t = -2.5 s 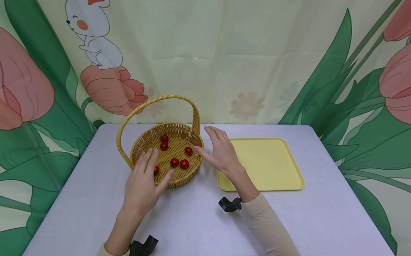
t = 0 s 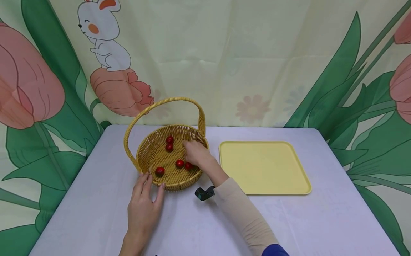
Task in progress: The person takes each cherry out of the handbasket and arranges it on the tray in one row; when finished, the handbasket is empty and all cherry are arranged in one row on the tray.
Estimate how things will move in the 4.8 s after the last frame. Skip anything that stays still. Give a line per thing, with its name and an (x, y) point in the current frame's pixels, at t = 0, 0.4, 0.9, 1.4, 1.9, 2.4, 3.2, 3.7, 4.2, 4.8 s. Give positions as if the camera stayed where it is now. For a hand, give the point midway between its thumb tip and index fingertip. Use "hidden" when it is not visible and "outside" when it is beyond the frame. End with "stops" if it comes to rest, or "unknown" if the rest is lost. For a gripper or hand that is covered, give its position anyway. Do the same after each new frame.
red cherry: hidden (184, 151) (180, 150) (183, 146) (197, 145) (215, 145) (229, 150) stops
right hand: (187, 152) (182, 152) (177, 152) (180, 148) (195, 147) (214, 146) (229, 151) (229, 148) (223, 142) (201, 140)

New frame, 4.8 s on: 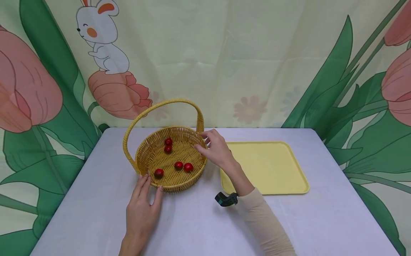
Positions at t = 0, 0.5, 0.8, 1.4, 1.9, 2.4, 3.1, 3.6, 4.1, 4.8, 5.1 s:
red cherry: (159, 174) (159, 174) (159, 174) (159, 174) (159, 173) (159, 175) (160, 176) (159, 173) (163, 166) (184, 153) (196, 148)
right hand: (199, 141) (180, 148) (170, 153) (159, 165) (159, 172) (158, 180) (161, 180) (159, 179) (164, 167) (184, 156) (197, 150)

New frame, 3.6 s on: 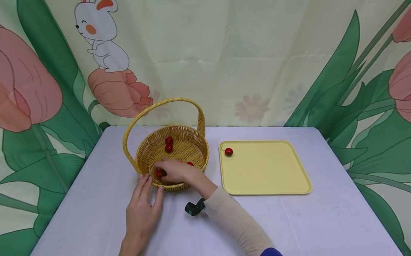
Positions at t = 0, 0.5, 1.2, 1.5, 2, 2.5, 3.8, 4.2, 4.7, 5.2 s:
red cherry: (160, 173) (164, 165) (184, 153) (197, 148) (225, 142) (237, 146) (236, 151) stops
right hand: (159, 178) (164, 167) (185, 156) (198, 149) (226, 143) (238, 147) (240, 143) (233, 137) (205, 141) (188, 151)

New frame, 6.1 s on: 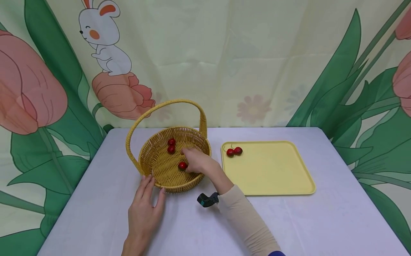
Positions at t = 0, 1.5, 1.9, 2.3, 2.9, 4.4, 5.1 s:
red cherry: hidden (185, 160) (184, 158) (187, 157) (200, 150) (242, 144) (251, 149)
right hand: (185, 163) (183, 162) (182, 161) (186, 159) (198, 151) (242, 145) (251, 148)

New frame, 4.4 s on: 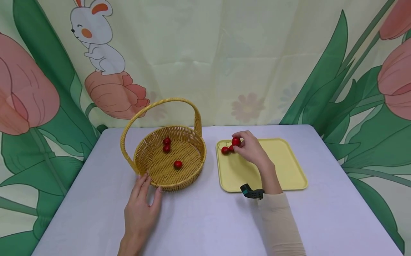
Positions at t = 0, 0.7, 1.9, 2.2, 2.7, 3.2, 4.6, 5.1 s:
red cherry: (236, 142) (245, 146) (241, 147) stops
right hand: (236, 143) (246, 146) (241, 137) (232, 132) (207, 135) (188, 143) (175, 166) (174, 167)

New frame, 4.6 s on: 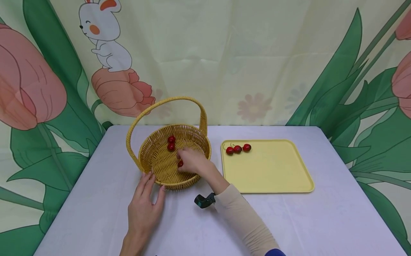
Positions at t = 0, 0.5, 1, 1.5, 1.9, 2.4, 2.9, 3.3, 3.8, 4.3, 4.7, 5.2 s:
red cherry: (181, 164) (180, 163) (179, 158) (186, 153) (199, 150) (218, 147) (234, 142) (246, 141) (251, 143) (254, 146) stops
right hand: (179, 165) (178, 166) (175, 162) (184, 154) (197, 151) (216, 150) (234, 145) (246, 143) (252, 144) (255, 146) stops

